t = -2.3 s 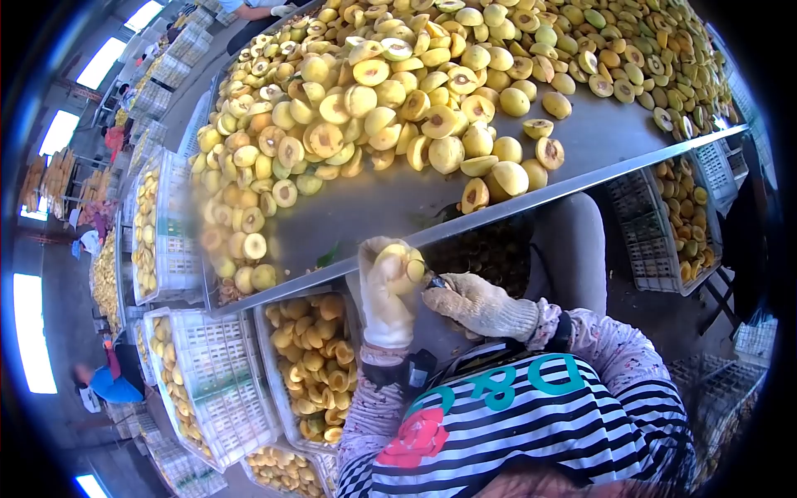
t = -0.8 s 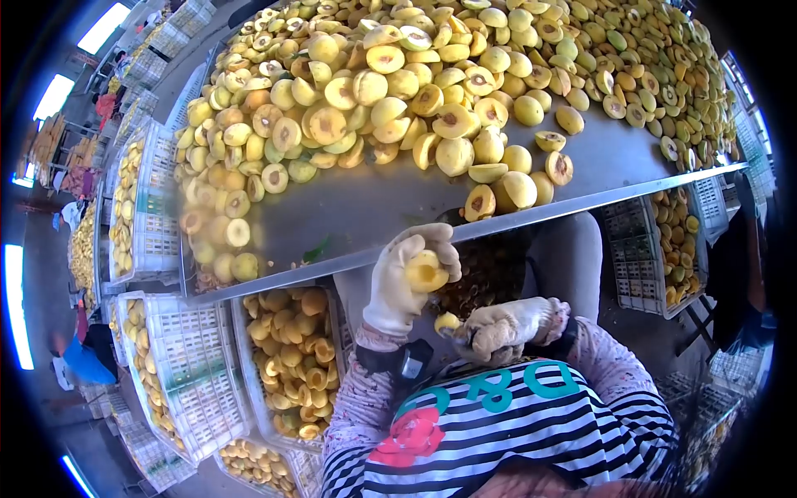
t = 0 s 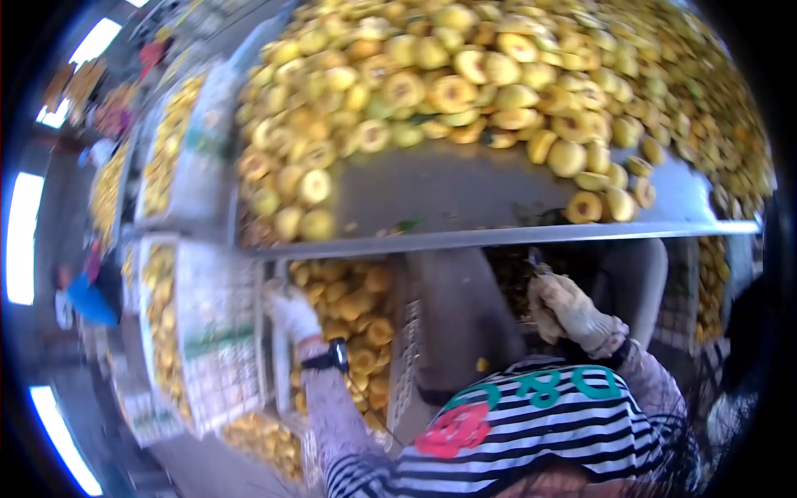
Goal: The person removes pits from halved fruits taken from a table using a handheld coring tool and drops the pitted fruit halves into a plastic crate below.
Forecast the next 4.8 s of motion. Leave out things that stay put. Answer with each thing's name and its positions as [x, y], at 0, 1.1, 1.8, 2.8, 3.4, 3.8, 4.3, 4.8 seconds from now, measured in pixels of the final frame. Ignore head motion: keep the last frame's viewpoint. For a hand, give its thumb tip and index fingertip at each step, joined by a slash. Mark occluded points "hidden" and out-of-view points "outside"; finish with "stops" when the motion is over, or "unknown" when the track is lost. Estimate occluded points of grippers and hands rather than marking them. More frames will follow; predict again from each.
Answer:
metal coring tool: [538, 263] [582, 268] [549, 288] [572, 288] [499, 360] [528, 286] [631, 245] [597, 262]
yellow peach half: [584, 208] [566, 253] [558, 267] [565, 268] [454, 277] hidden hidden hidden
yellow peach half: [572, 127] [572, 127] [572, 127] [572, 127] [572, 127] [572, 127] [572, 119] [567, 234]
left hand: [297, 286]/[284, 283] [578, 232]/[578, 223] [576, 232]/[576, 250] [588, 228]/[599, 246] [423, 256]/[451, 250] [288, 326]/[268, 320] [585, 183]/[593, 155] [577, 202]/[582, 196]
right hand: [541, 281]/[538, 306] [585, 284]/[567, 300] [549, 306]/[533, 298] [573, 295]/[566, 327] [508, 361]/[505, 344] [525, 306]/[524, 308] [626, 260]/[614, 272] [602, 279]/[585, 291]

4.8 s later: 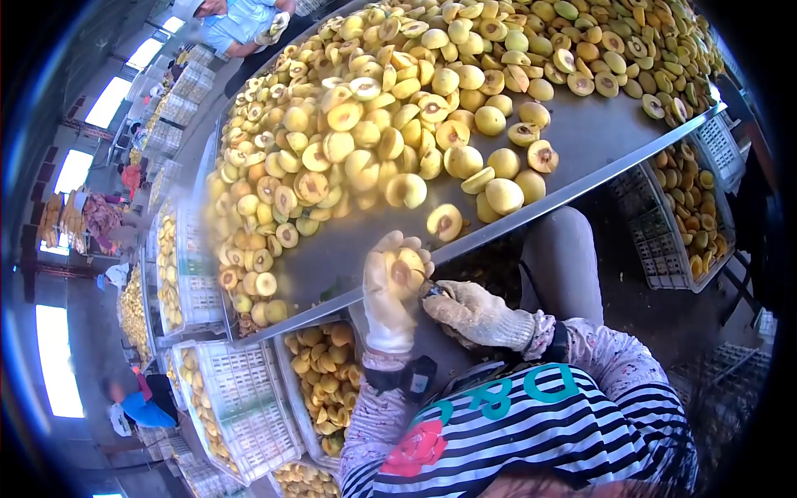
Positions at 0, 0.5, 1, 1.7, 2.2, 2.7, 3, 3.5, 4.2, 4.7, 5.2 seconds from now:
metal coring tool: [430, 286] [410, 307] [410, 316] [405, 311] [407, 308] [380, 344] [385, 312] [464, 249] [441, 278] [424, 358] [395, 320]
yellow peach half: [403, 270] [394, 294] [397, 298] [400, 292] [407, 284] [386, 309] hidden hidden hidden hidden hidden
yellow peach half: [445, 223] [445, 223] [445, 223] [445, 223] [445, 223] [445, 223] [445, 223] [445, 223] [415, 286] [380, 302] [379, 309]
left hand: [373, 252]/[397, 235] [364, 277]/[385, 266] [370, 288]/[391, 272] [389, 271]/[415, 265] [378, 266]/[399, 250] [348, 307]/[365, 292] [309, 407]/[302, 405] [417, 240]/[408, 227] [421, 297]/[419, 262] [376, 304]/[375, 283] [343, 302]/[365, 283]
right hand: [429, 302]/[433, 313] [400, 326]/[400, 327] [401, 336]/[397, 331] [412, 310]/[428, 343] [424, 300]/[432, 336] [381, 364]/[386, 355] [388, 331]/[402, 340] [460, 266]/[455, 282] [425, 290]/[429, 266] [415, 365]/[417, 354] [386, 336]/[390, 326]

